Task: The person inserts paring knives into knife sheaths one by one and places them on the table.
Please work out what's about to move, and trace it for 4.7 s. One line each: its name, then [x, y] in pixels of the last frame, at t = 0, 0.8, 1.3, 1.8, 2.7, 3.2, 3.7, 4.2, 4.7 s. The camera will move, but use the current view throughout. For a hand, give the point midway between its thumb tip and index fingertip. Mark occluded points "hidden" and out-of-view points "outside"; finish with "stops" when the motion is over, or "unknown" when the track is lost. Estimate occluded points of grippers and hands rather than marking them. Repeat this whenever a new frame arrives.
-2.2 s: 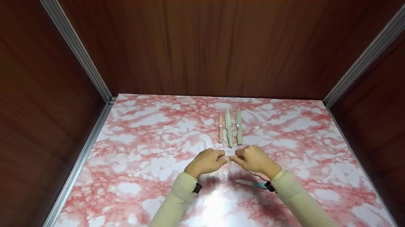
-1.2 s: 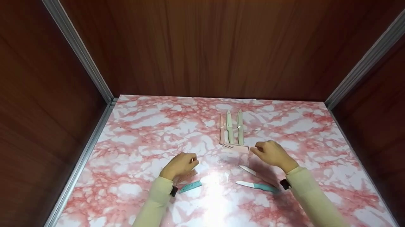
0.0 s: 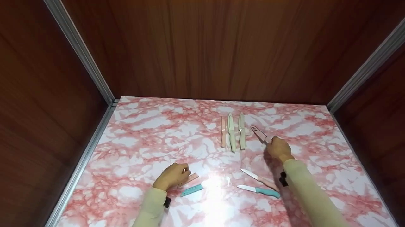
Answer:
pink knife in slotted pink sheath: [264, 137] [255, 132] [254, 131] [255, 132] stops
peach-handled paring knife: [259, 179] [259, 179] [259, 179] [259, 179] [259, 179] [258, 178] [258, 178] [258, 174] [253, 164]
peach knife sheath: [191, 178] [191, 178] [191, 178] [191, 178] [193, 177] [193, 170] [195, 166] [197, 164] [204, 162]
left hand: [193, 171] [193, 172] [192, 172] [194, 171] [195, 175] [197, 169] [198, 166] [200, 165] [207, 163]
right hand: [273, 141] [262, 137] [259, 139] [261, 144] [265, 164] [263, 174] [263, 177] [262, 173] [257, 166]

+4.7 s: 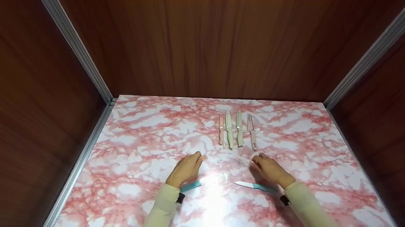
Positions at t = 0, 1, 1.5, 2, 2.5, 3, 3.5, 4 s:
peach-handled paring knife: [251, 161] [242, 162] [240, 162] [239, 163] stops
peach knife sheath: [202, 158] [212, 160] [215, 161] [216, 162] [217, 163] stops
left hand: [205, 159] [213, 162] [217, 163] [219, 163] stops
right hand: [254, 162] [245, 162] [243, 161] [242, 161] [242, 161] [242, 163] [243, 163] [239, 163]

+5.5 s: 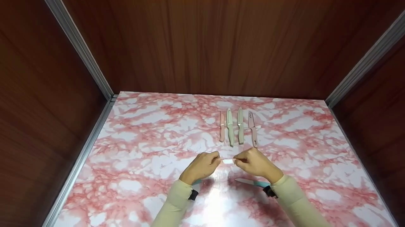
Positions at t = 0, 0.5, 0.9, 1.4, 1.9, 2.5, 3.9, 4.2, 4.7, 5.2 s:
peach-handled paring knife: [234, 161] [232, 161] [232, 161] [230, 161] [230, 161] [230, 161] [261, 145] [271, 138] [274, 134] [270, 130]
peach knife sheath: [221, 160] [222, 160] [222, 160] [224, 160] [224, 160] [224, 161] [250, 141] [262, 132] [266, 127] [265, 123]
left hand: [222, 160] [224, 160] [224, 160] [225, 160] [225, 160] [225, 161] [198, 169] [195, 171] [193, 173] [193, 176]
right hand: [241, 161] [239, 161] [237, 161] [237, 161] [237, 161] [234, 161] [266, 144] [275, 138] [278, 134] [275, 131]

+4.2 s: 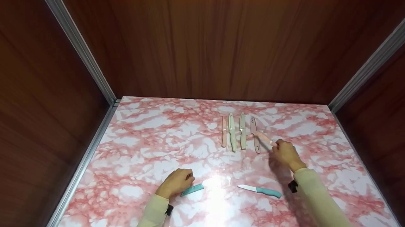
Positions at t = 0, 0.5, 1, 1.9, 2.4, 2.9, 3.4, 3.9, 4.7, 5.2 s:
peach-handled paring knife: [273, 144] [276, 139] [272, 136] [267, 135] [267, 137] stops
peach knife sheath: [264, 137] [268, 132] [267, 128] stops
teal-handled paring knife: [259, 190] [259, 190] [259, 190] [259, 190] [259, 190] [259, 190] [259, 190] [258, 190] [257, 179] [250, 169]
teal knife sheath: [193, 190] [193, 190] [193, 190] [195, 187] [196, 188] [200, 186] [206, 172] [208, 167] [208, 171] [215, 170]
left hand: [197, 177] [195, 179] [195, 182] [197, 185] [198, 186] [200, 184] [206, 172] [208, 165] [208, 168] [214, 168]
right hand: [277, 144] [280, 139] [277, 137] [272, 135] [272, 142] [264, 162] [259, 184] [262, 189] [259, 180] [254, 169]

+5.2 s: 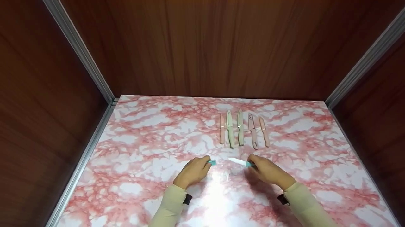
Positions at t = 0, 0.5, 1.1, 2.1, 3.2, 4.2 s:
teal-handled paring knife: [248, 164] [243, 163] [241, 161] [242, 164] [237, 166] [232, 167]
teal knife sheath: [211, 163] [214, 162] [217, 163] [219, 166] [221, 167] [225, 167]
left hand: [212, 163] [215, 163] [217, 164] [221, 166] [224, 166] [226, 167]
right hand: [252, 164] [246, 163] [243, 161] [247, 163] [240, 164] [237, 166]

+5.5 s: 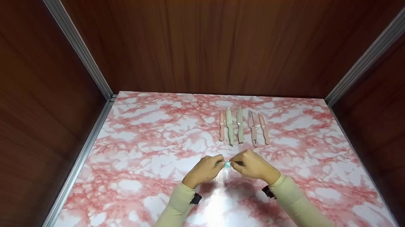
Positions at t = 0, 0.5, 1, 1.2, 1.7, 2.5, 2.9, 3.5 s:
teal-handled paring knife: [232, 163] [232, 162] [231, 162] [235, 161] [245, 152] [278, 139] [284, 137] [280, 136]
teal knife sheath: [226, 164] [226, 163] [225, 163] [224, 162] [231, 151] [266, 132] [276, 127] [274, 125]
left hand: [228, 163] [228, 162] [225, 162] [221, 161] [207, 159] [194, 161] [192, 162] [189, 166]
right hand: [239, 163] [239, 162] [235, 161] [238, 159] [246, 150] [278, 138] [287, 137] [283, 135]

